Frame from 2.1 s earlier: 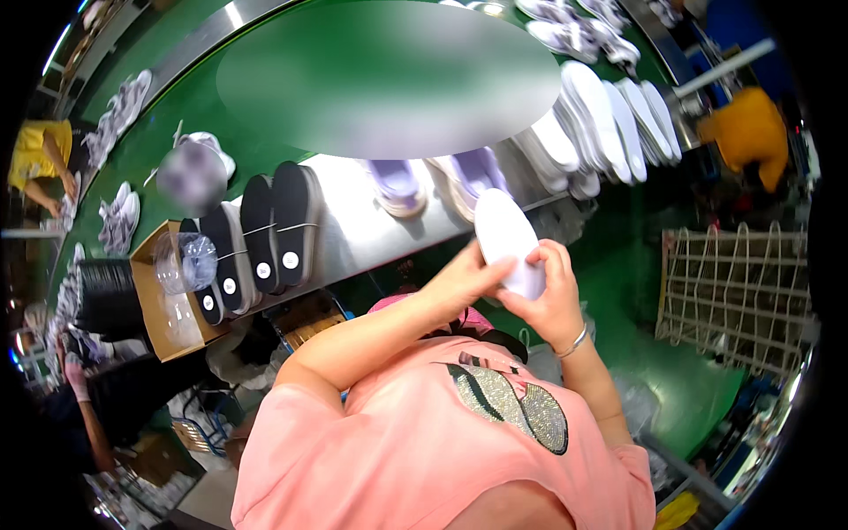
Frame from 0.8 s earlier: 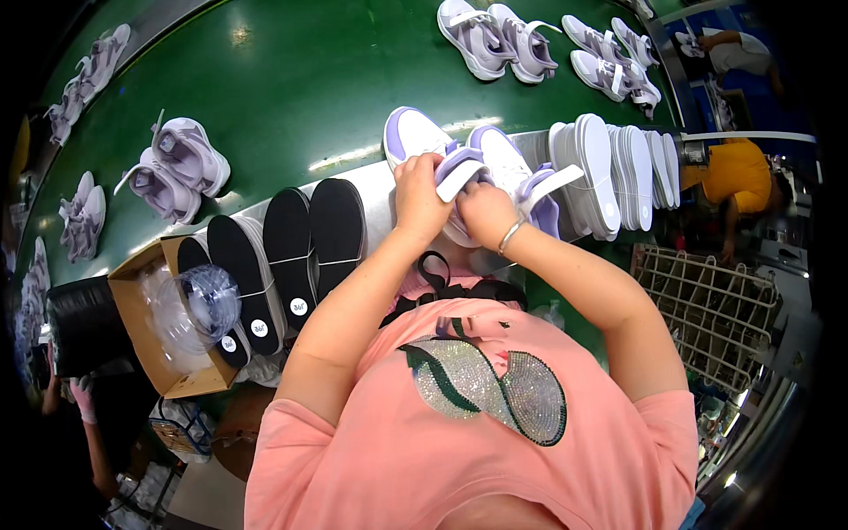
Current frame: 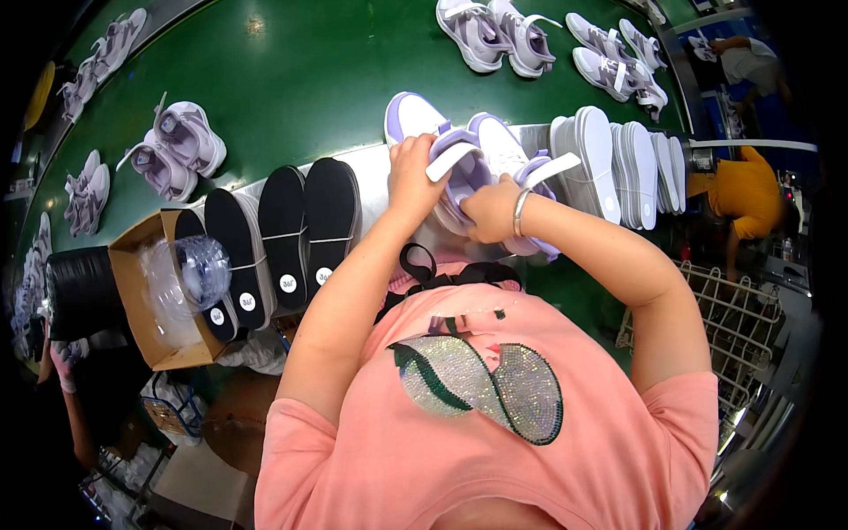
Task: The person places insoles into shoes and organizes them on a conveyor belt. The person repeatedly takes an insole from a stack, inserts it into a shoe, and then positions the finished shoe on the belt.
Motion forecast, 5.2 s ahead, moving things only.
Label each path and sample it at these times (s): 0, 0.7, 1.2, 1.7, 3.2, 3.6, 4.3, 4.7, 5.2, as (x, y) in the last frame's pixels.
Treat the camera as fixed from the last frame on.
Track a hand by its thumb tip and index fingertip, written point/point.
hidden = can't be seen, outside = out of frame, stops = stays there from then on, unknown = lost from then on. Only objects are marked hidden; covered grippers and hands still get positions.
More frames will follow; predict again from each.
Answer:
white and purple sneaker: (435, 159) (447, 149) (298, 47) stops
white and purple sneaker: (511, 172) (510, 181) (358, 68) (358, 60) stops
white and grey strap sneaker: (470, 33) (470, 33) (470, 33) (475, 39) (511, 143) (511, 143) (494, 146) (498, 159) (491, 159)
white and grey strap sneaker: (522, 37) (522, 37) (526, 30) (512, 42) (591, 137) stops
white insole: hidden hidden hidden hidden (606, 166) (657, 138) (574, 200) (565, 197) (543, 184)
left hand: (447, 166)/(435, 138) (511, 221)/(483, 164) (334, 72)/(300, 47) (441, 118)/(426, 109) (584, 184)/(599, 162) (622, 162)/(617, 140) (522, 188)/(516, 156) (516, 136)/(507, 133) (507, 131)/(500, 131)
right hand: (479, 228)/(478, 221) (537, 220)/(540, 204) (513, 78)/(513, 60) (474, 75)/(472, 71) (620, 150)/(619, 141) (674, 129)/(676, 111) (571, 215)/(580, 212) (556, 208)/(554, 205) (516, 184)/(517, 177)

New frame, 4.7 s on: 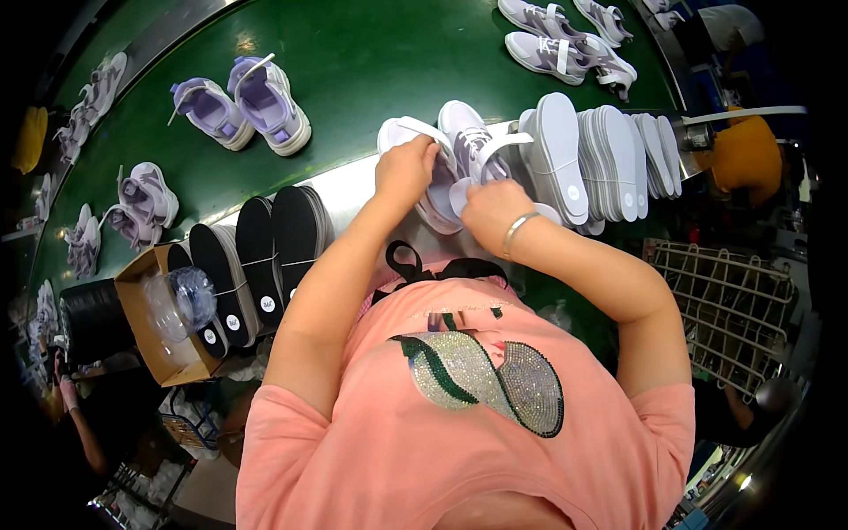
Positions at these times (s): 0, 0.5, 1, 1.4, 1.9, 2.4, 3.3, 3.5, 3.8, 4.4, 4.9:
white and grey strap sneaker: (421, 175) (417, 175) (426, 174) (432, 169) (435, 168) (445, 169) (433, 158) stops
white and grey strap sneaker: (474, 147) (474, 147) (474, 147) (474, 147) (474, 147) (474, 147) (500, 148) (509, 145) (540, 148) (558, 140) (558, 140)
white insole: (497, 208) (474, 196) (453, 185) hidden hidden hidden hidden hidden hidden hidden hidden
white insole: hidden hidden hidden hidden hidden hidden hidden hidden hidden (648, 151) (693, 125)
left hand: (437, 148)/(431, 145) (431, 143)/(428, 143) (429, 147)/(429, 144) (427, 148)/(434, 144) (432, 144)/(437, 143) (448, 138)/(445, 140) (192, 257)/(185, 249) (166, 304)/(140, 310) (483, 151)/(479, 114) (617, 152)/(631, 141) (623, 154)/(633, 147)
right hand: (486, 223)/(485, 219) (449, 198)/(451, 190) (474, 209)/(474, 201) (458, 203)/(455, 197) (451, 198)/(458, 192) (449, 165)/(450, 175) (524, 207)/(533, 193) (517, 214)/(520, 203) (548, 207)/(551, 190) (639, 158)/(652, 151) (680, 135)/(695, 125)

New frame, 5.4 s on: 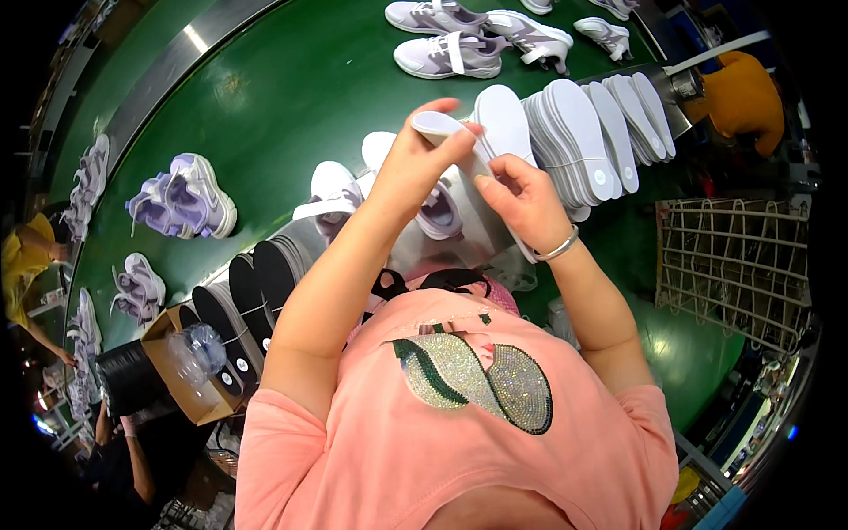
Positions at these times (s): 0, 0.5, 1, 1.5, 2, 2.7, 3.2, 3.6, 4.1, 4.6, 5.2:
white and grey strap sneaker: (337, 201) (337, 201) (337, 201) (337, 201) (337, 201) (337, 201) (337, 201) (337, 201) (337, 201) (337, 201) (293, 160)
white and grey strap sneaker: (417, 192) (409, 190) (400, 184) (403, 183) (409, 180) (425, 181) (424, 180) (432, 186) (389, 172) (416, 186) (337, 151)
white and grey strap sneaker: (448, 57) (448, 57) (448, 57) (448, 57) (448, 57) (448, 57) (448, 57) (448, 57) (448, 57) (448, 57) (417, 67)
white and grey strap sneaker: (435, 17) (435, 17) (435, 17) (435, 17) (435, 17) (435, 17) (435, 17) (435, 17) (435, 17) (435, 17) (413, 24)
white insole: (472, 170) (498, 232) (442, 197) hidden hidden hidden hidden hidden hidden hidden hidden
left hand: (473, 139)/(455, 110) (417, 180)/(400, 171) (410, 158)/(402, 160) (412, 157)/(407, 156) (416, 157)/(410, 154) (427, 156)/(419, 158) (420, 174)/(413, 174) (427, 162)/(426, 165) (429, 186)/(418, 167) (181, 354)/(169, 362) (308, 158)/(280, 130)
right hand: (482, 187)/(488, 182) (479, 224)/(484, 235) (462, 220)/(463, 190) (445, 199)/(445, 196) (445, 196)/(449, 190) (479, 222)/(477, 207) (471, 214)/(470, 200) (443, 181)/(444, 193) (458, 187)/(455, 198) (454, 212)/(451, 183) (450, 62)/(444, 45)

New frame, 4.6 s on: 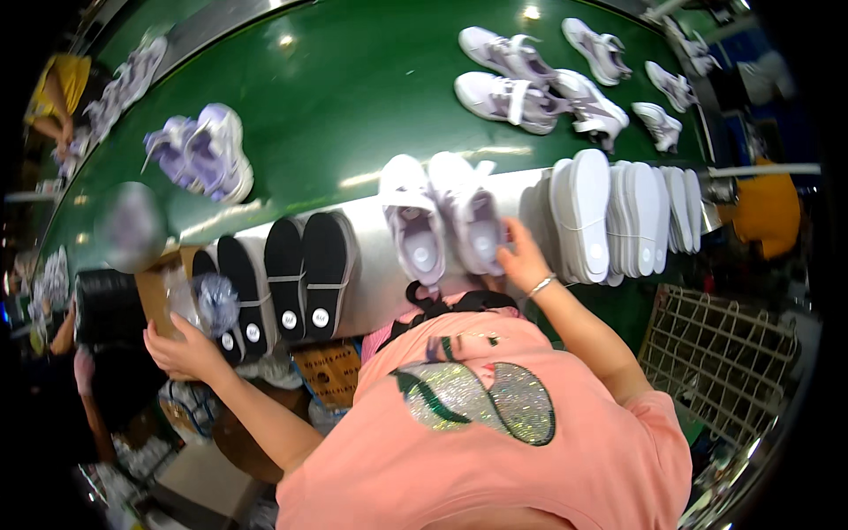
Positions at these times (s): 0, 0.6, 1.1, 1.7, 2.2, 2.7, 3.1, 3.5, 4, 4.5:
white and grey strap sneaker: (412, 219) (359, 144) (279, 122) stops
white and grey strap sneaker: (469, 213) (395, 154) (317, 101) stops
white and grey strap sneaker: (507, 102) (527, 96) (488, 103) (472, 202) (500, 199) stops
white and grey strap sneaker: (505, 56) (549, 50) (521, 54) (532, 173) (567, 184) stops
white insole: hidden hidden hidden (605, 214) (605, 214) (605, 214) (608, 210) (621, 208) (653, 211) (575, 243)
left hand: (175, 308)/(159, 311) (376, 149)/(357, 111) (398, 156)/(386, 137) (461, 240)/(448, 208) (598, 224)/(577, 201) (596, 203)/(574, 190) (602, 203)/(579, 181) (591, 190)/(578, 174) (616, 184)/(601, 179) (499, 242)/(487, 219)
right hand: (497, 250)/(501, 221) (535, 107)/(535, 89) (505, 108)/(501, 99) (501, 252)/(505, 239) (613, 211)/(616, 208) (608, 233)/(605, 225) (612, 203)/(620, 192) (625, 196)/(631, 195) (661, 204)/(671, 191) (570, 267)/(579, 261)

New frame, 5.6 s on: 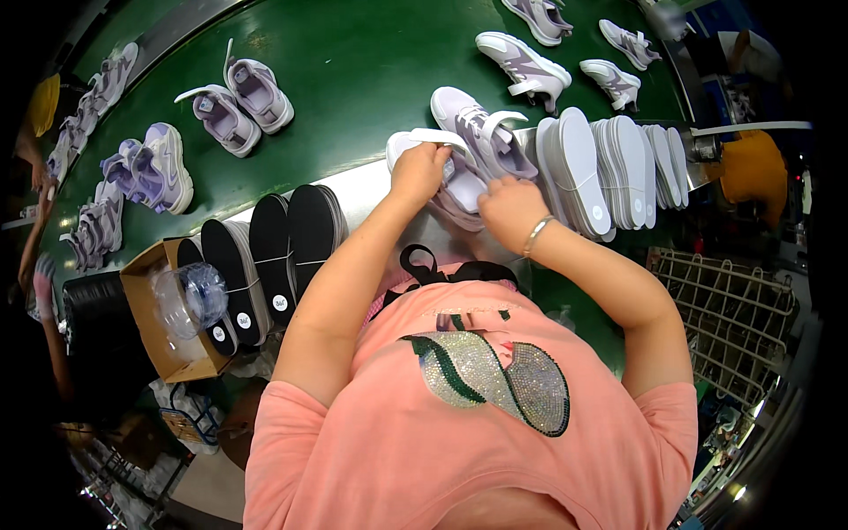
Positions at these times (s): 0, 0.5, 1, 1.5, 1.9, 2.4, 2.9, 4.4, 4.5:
white and grey strap sneaker: (437, 179) (444, 178) (447, 177) (454, 177) (437, 185) (454, 168) stops
white and grey strap sneaker: (481, 135) (481, 135) (481, 135) (481, 135) (481, 135) (500, 132) (538, 146) (519, 147) (516, 148)
left hand: (448, 148)/(441, 153) (447, 149)/(445, 151) (450, 150)/(451, 147) (459, 152)/(459, 148) (439, 154)/(426, 128) (196, 254)/(190, 248) (516, 150)/(517, 122) (529, 170)/(525, 116) (524, 172)/(523, 123)
right hand: (490, 217)/(490, 207) (465, 204)/(465, 198) (482, 206)/(483, 200) (465, 171)/(464, 180) (487, 178)/(484, 188) (534, 186)/(542, 162) (615, 154)/(617, 141) (584, 196)/(585, 207) (576, 201)/(578, 214)

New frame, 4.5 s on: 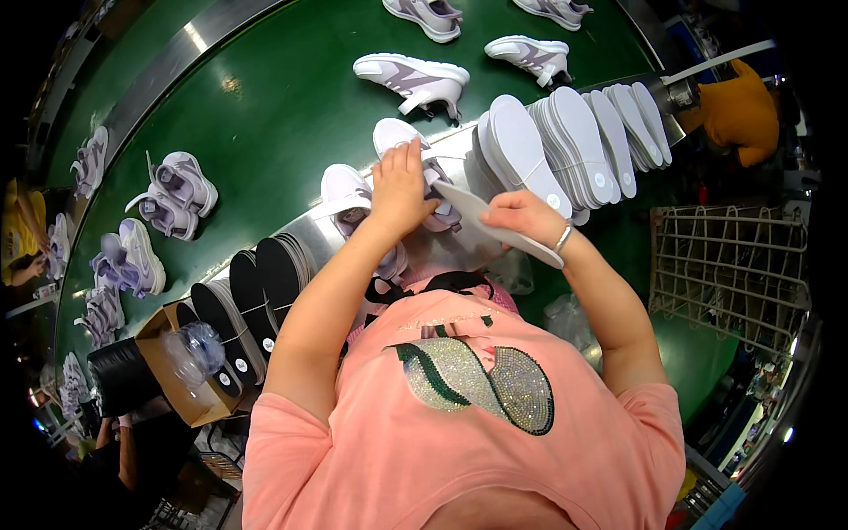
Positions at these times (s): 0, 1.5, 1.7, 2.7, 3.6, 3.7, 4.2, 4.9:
white and grey strap sneaker: (354, 209) (354, 209) (354, 209) (354, 209) (354, 209) (354, 209) (339, 164) (255, 130)
white and grey strap sneaker: (417, 172) (442, 181) (440, 181) (447, 177) (452, 172) (447, 172) (395, 157) (293, 108)
white and grey strap sneaker: (412, 81) (412, 81) (412, 81) (412, 81) (412, 81) (412, 81) (412, 81) (400, 47)
white and grey strap sneaker: (423, 16) (423, 16) (423, 16) (423, 16) (423, 16) (423, 16) (423, 16) (410, 4)
left hand: (433, 195)/(416, 145) (435, 154)/(428, 154) (439, 155)/(429, 155) (447, 147)/(442, 149) (181, 344)/(173, 345) (187, 344)/(165, 355) (377, 177)/(357, 143) (334, 148)/(314, 133)
right hand: (484, 218)/(492, 230) (468, 209)/(466, 206) (457, 195)/(462, 191) (455, 162)/(458, 176) (487, 197)/(488, 173) (484, 203)/(480, 174) (445, 132)/(442, 112) (433, 52)/(437, 48)

